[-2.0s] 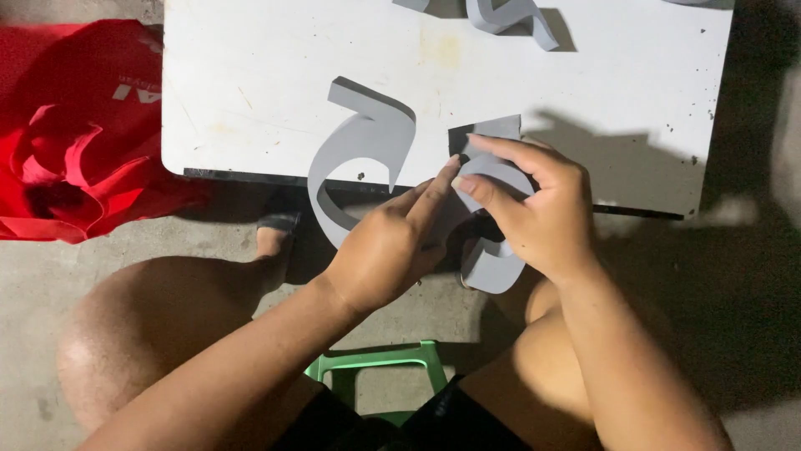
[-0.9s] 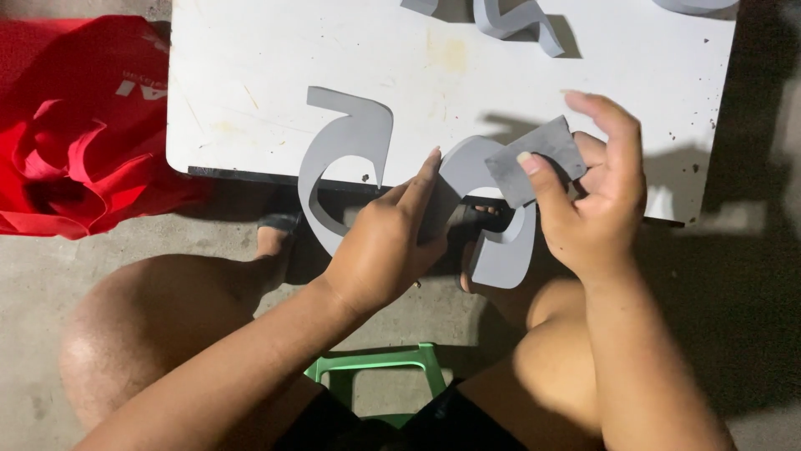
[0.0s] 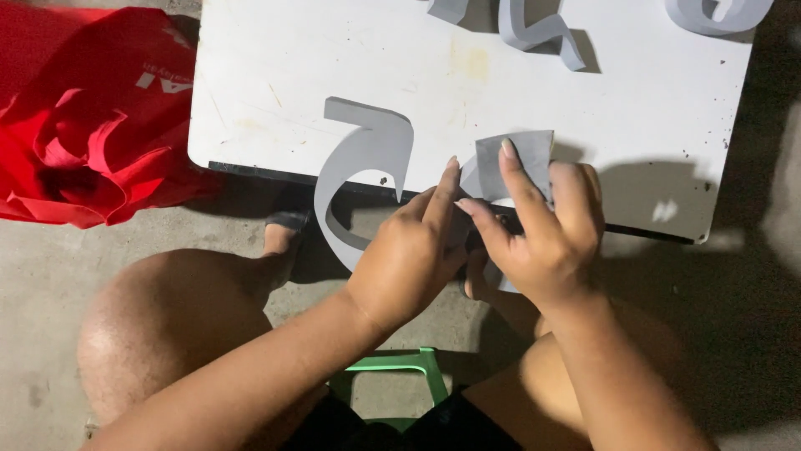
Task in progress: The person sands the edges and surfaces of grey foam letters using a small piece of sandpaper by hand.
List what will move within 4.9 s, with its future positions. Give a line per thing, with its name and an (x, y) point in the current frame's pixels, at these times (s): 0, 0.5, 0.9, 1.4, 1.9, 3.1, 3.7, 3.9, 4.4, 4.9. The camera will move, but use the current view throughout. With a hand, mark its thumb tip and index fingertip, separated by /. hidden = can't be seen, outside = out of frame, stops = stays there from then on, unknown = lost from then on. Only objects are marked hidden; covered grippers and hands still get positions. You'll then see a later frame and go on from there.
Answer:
large grey foam letter S: (432, 228) (440, 244) (458, 255) (457, 259) (448, 261) (447, 261) (448, 256) stops
small grey piece of sandpaper: (514, 167) (579, 210) (648, 240) (703, 257) (567, 232) (534, 228) (547, 217) (521, 231) (576, 191) (526, 218)
left hand: (456, 246)/(452, 163) (464, 270)/(461, 174) (490, 278)/(475, 185) (476, 282)/(473, 195) (471, 274)/(474, 206) (470, 269)/(473, 203) (469, 263)/(473, 200) (467, 261)/(468, 197) (465, 265)/(469, 195) (455, 268)/(467, 197)
right hand: (467, 200)/(508, 152) (536, 244)/(584, 189) (611, 244)/(652, 225) (690, 229)/(704, 250) (522, 221)/(558, 226) (515, 208)/(532, 224) (523, 200)/(533, 203) (492, 214)/(509, 226) (560, 167)/(564, 175) (498, 208)/(503, 201)

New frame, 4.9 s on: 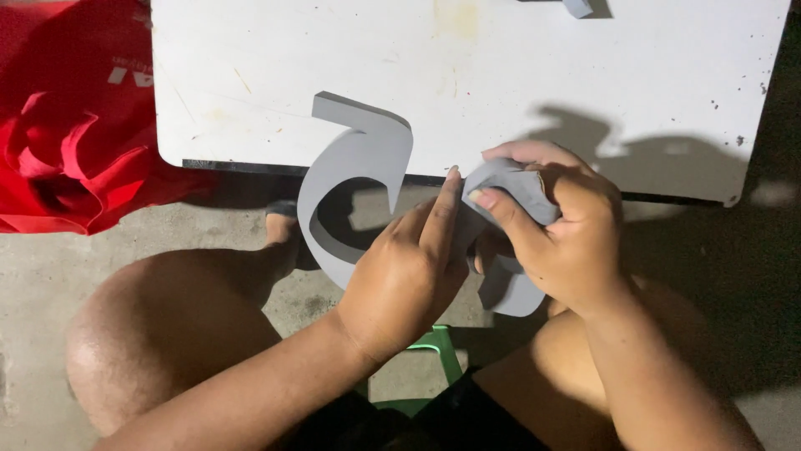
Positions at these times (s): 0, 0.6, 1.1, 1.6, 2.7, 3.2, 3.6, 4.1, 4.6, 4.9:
large grey foam letter S: (433, 241) (418, 234) (415, 225) (419, 222) (421, 222) (436, 223) (422, 203) (406, 207) (388, 198) (394, 206)
small grey piece of sandpaper: (517, 197) (483, 214) (514, 171) (484, 185) (694, 86) (577, 128) (558, 149) (599, 156) (503, 169) (498, 179)
left hand: (447, 253)/(452, 176) (450, 228)/(418, 148) (443, 229)/(413, 129) (440, 223)/(416, 127) (443, 218)/(419, 125) (454, 241)/(452, 157) (442, 222)/(443, 138) (453, 207)/(418, 169) (427, 199)/(411, 184) (452, 218)/(421, 191)
right hand: (485, 188)/(491, 178) (460, 195)/(468, 223) (490, 149)/(510, 190) (461, 166)/(477, 194) (682, 50)/(711, 45) (569, 112)/(545, 88) (508, 175)/(511, 130) (563, 138)/(571, 131) (458, 178)/(494, 106) (455, 183)/(506, 87)

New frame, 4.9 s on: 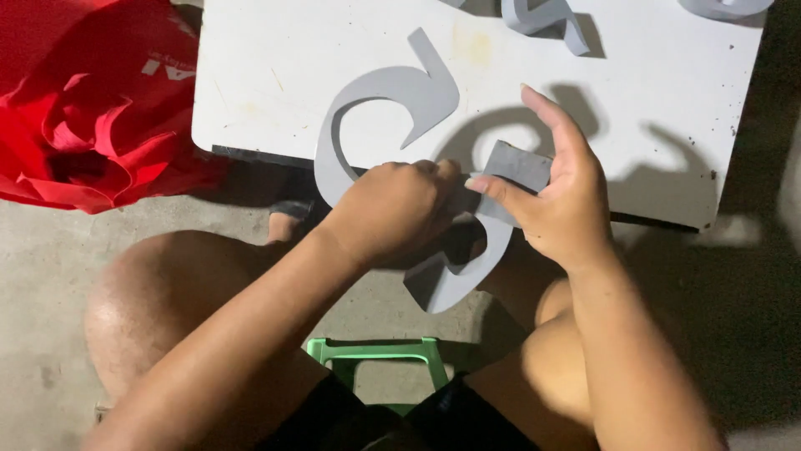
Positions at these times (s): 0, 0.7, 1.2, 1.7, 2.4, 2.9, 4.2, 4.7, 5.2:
large grey foam letter S: (413, 200) (410, 189) (407, 180) (404, 167) (400, 169) (403, 168) (412, 143) (384, 105) (410, 134)
small grey piece of sandpaper: (516, 178) (511, 176) (514, 176) (513, 174) (508, 186) (506, 179) (511, 157) (500, 173) (523, 142)
left hand: (467, 215)/(439, 188) (460, 192)/(439, 171) (433, 175)/(433, 151) (430, 172)/(431, 137) (419, 183)/(424, 138) (437, 175)/(415, 154) (430, 160)/(438, 106) (411, 117)/(401, 50) (437, 144)/(439, 88)
right hand: (476, 179)/(528, 96) (480, 179)/(524, 89) (472, 179)/(519, 94) (474, 173)/(522, 89) (476, 184)/(511, 111) (475, 178)/(507, 103) (487, 148)/(518, 86) (468, 157)/(477, 135) (491, 119)/(517, 62)

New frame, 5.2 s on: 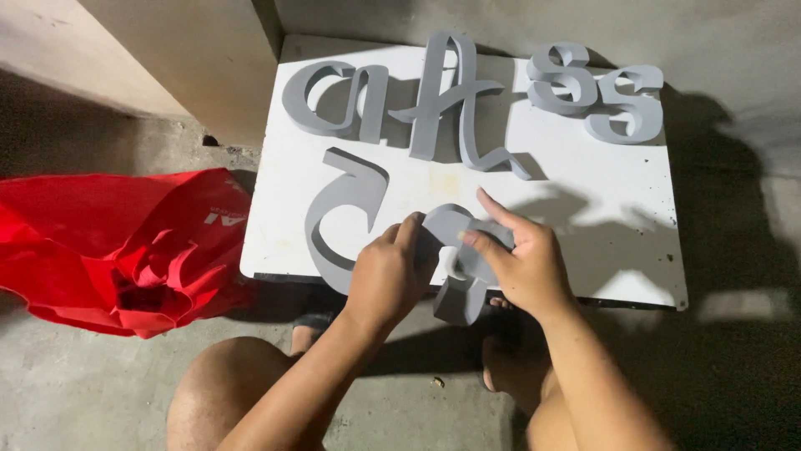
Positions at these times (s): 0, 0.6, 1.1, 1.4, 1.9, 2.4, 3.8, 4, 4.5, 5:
large grey foam letter S: (400, 251) (383, 243) (397, 261) (389, 255) (390, 243) (364, 235) (461, 310) (457, 297) (447, 294) (444, 289)
small grey piece of sandpaper: (484, 248) (483, 264) (464, 250) (470, 251) (473, 251) (511, 241) (556, 188) (529, 212) (483, 217) (484, 213)
left hand: (422, 255)/(418, 216) (406, 252)/(398, 211) (421, 274)/(417, 231) (411, 263)/(405, 223) (416, 255)/(410, 212) (392, 232)/(370, 196) (447, 261)/(456, 257) (400, 230)/(425, 276) (402, 223)/(437, 245) (390, 221)/(424, 238)
right hand: (457, 235)/(469, 194) (464, 242)/(475, 204) (449, 248)/(457, 208) (452, 247)/(463, 206) (454, 242)/(459, 207) (506, 234)/(508, 206) (551, 192)/(532, 195) (534, 222)/(589, 165) (455, 247)/(470, 202) (476, 228)/(476, 217)

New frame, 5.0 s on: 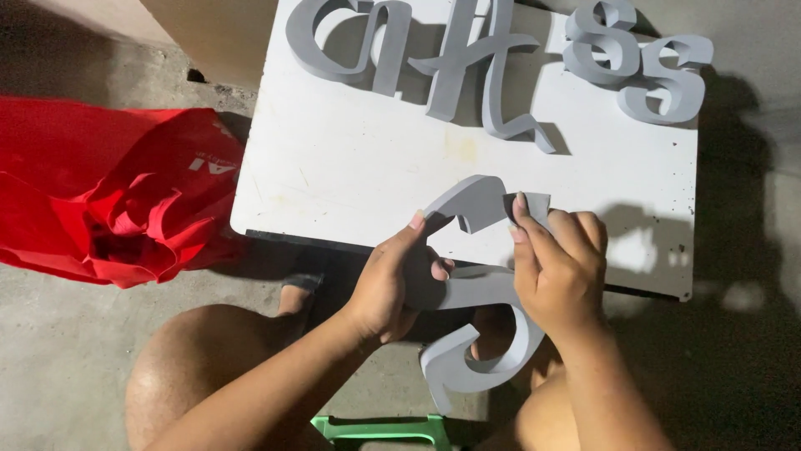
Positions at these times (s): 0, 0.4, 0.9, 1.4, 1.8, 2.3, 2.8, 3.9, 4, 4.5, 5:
large grey foam letter S: (473, 289) (472, 290) (471, 289) (473, 285) (475, 287) (479, 292) (475, 291) (488, 308) (489, 306) (486, 304) (482, 294)
small grey piece of sandpaper: (527, 212) (510, 213) (478, 236) (497, 223) (513, 209) (515, 217) (479, 233) (582, 259) (569, 247) (534, 254) (535, 250)
left hand: (423, 211)/(453, 229) (419, 212)/(451, 224) (427, 211)/(456, 244) (423, 209)/(451, 233) (427, 212)/(454, 230) (422, 221)/(453, 248) (407, 210)/(453, 224) (417, 222)/(455, 227) (418, 221)/(455, 228) (413, 225)/(461, 241) (423, 235)/(463, 274)
right hand: (516, 228)/(516, 214) (503, 234)/(498, 213) (481, 253)/(470, 242) (494, 241)/(485, 225) (505, 229)/(499, 206) (509, 235)/(502, 225) (475, 252)/(470, 232) (559, 260)/(657, 194) (554, 247)/(575, 215) (502, 245)/(524, 239) (514, 223)/(522, 261)

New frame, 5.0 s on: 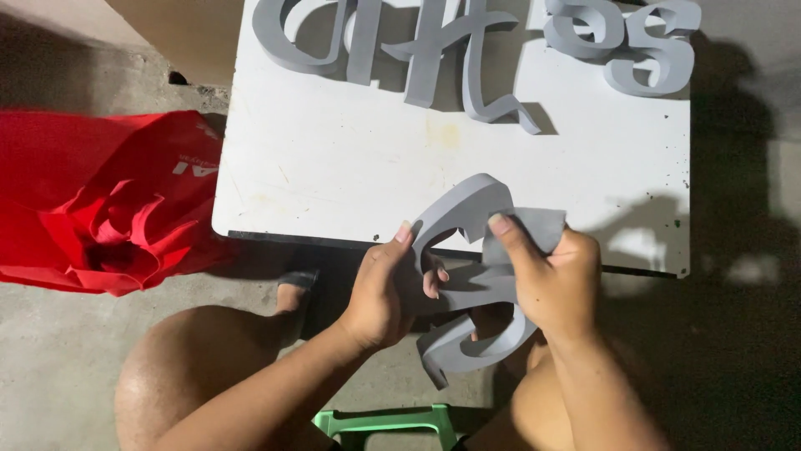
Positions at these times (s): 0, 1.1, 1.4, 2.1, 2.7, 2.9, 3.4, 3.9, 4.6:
small grey piece of sandpaper: (523, 237) (497, 245) (494, 250) (514, 232) (528, 220) (502, 235) (546, 216) (558, 203) (482, 201)
left hand: (408, 227)/(452, 266) (403, 228)/(436, 281) (408, 228)/(439, 284) (412, 231)/(445, 280) (412, 227)/(444, 282) (411, 228)/(441, 285) (428, 238)/(452, 300) (406, 221)/(448, 223) (400, 219)/(434, 234)
right hand: (500, 210)/(510, 249) (462, 221)/(489, 267) (462, 233)/(489, 269) (479, 212)/(508, 250) (497, 191)/(516, 229) (469, 208)/(493, 247) (544, 169)/(544, 203) (551, 218)/(581, 211) (471, 226)/(481, 200)

